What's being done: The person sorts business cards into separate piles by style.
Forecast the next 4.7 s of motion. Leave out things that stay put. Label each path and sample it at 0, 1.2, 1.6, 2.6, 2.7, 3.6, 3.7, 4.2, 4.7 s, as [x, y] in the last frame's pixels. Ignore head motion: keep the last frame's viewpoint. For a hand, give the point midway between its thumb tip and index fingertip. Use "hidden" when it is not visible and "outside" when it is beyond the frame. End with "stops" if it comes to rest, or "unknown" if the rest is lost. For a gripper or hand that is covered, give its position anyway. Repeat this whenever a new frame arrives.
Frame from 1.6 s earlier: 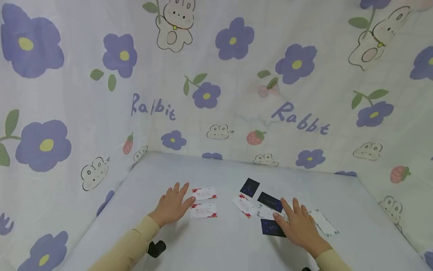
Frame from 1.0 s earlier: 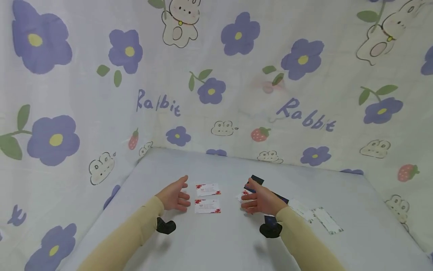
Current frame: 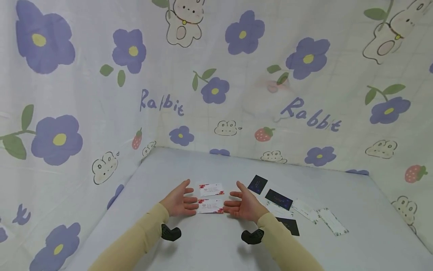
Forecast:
white business card with red flowers: [211, 206] [219, 212] [228, 222] [233, 226] stops
left hand: [197, 181] [208, 187] [215, 193] [220, 197] [219, 197] [197, 191] stops
right hand: [235, 184] [246, 188] [254, 196] [258, 200] [258, 200] [286, 206] stops

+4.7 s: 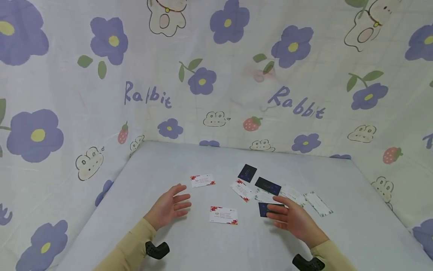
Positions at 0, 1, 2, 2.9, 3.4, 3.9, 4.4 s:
left hand: [190, 182] [183, 166] [188, 167] stops
right hand: [273, 191] [230, 163] [219, 161] [215, 159] [218, 159] stops

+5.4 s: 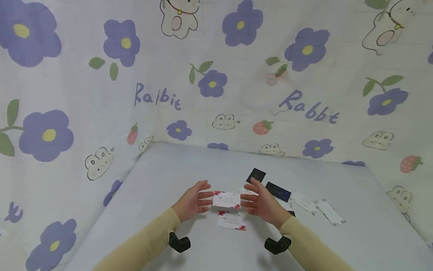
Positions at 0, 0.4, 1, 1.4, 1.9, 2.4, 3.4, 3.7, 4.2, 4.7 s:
white business card with red flowers: [227, 199] [232, 210] [232, 212] [231, 214] [230, 218] stops
left hand: [213, 179] [218, 188] [218, 190] [217, 192] [218, 195] [219, 196] [218, 194] [217, 192] [220, 193] [225, 182]
right hand: [249, 178] [256, 188] [255, 191] [252, 191] [251, 195] [252, 197] [256, 197] [257, 198] [257, 198] [267, 192]

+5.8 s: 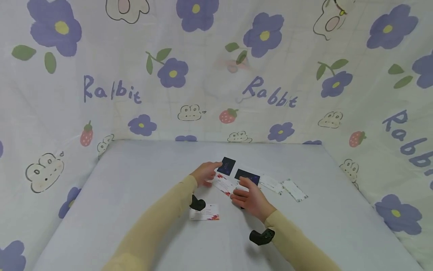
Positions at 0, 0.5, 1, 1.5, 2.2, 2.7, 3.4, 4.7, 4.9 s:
white business card with red flowers: [225, 184] [224, 184] [224, 185] [224, 186] [217, 185] [208, 193] [199, 206] [198, 211] [197, 211]
left hand: [222, 162] [220, 162] [220, 162] [216, 162] [207, 163] [198, 172] [188, 183] [188, 189] [189, 188]
right hand: [242, 176] [242, 176] [242, 177] [242, 176] [240, 173] [233, 175] [225, 183] [222, 187] [222, 188]

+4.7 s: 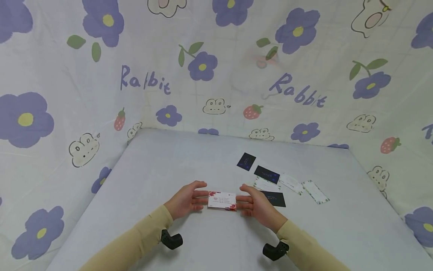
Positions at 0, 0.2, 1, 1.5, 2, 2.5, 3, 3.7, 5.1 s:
left hand: [209, 180] [210, 180] [209, 181] [207, 179] [197, 175] [200, 175] [209, 172] [255, 179] [254, 178]
right hand: [243, 182] [242, 183] [242, 183] [247, 183] [273, 186] [294, 188] [296, 186] [290, 183] [286, 183]

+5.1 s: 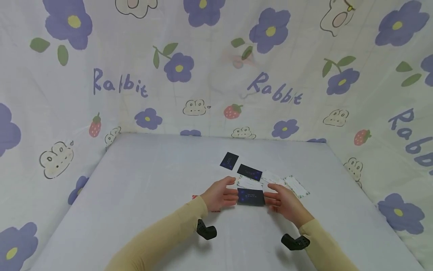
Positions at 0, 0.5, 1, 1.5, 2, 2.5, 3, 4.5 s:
dark navy business card: [251, 197] [243, 200] [239, 202] stops
left hand: [236, 177] [227, 182] [223, 184] [222, 184] [223, 184] [224, 186] [224, 186] [197, 171]
right hand: [267, 180] [261, 182] [258, 185] [257, 185] [256, 186] [256, 187] [256, 188] [279, 186]

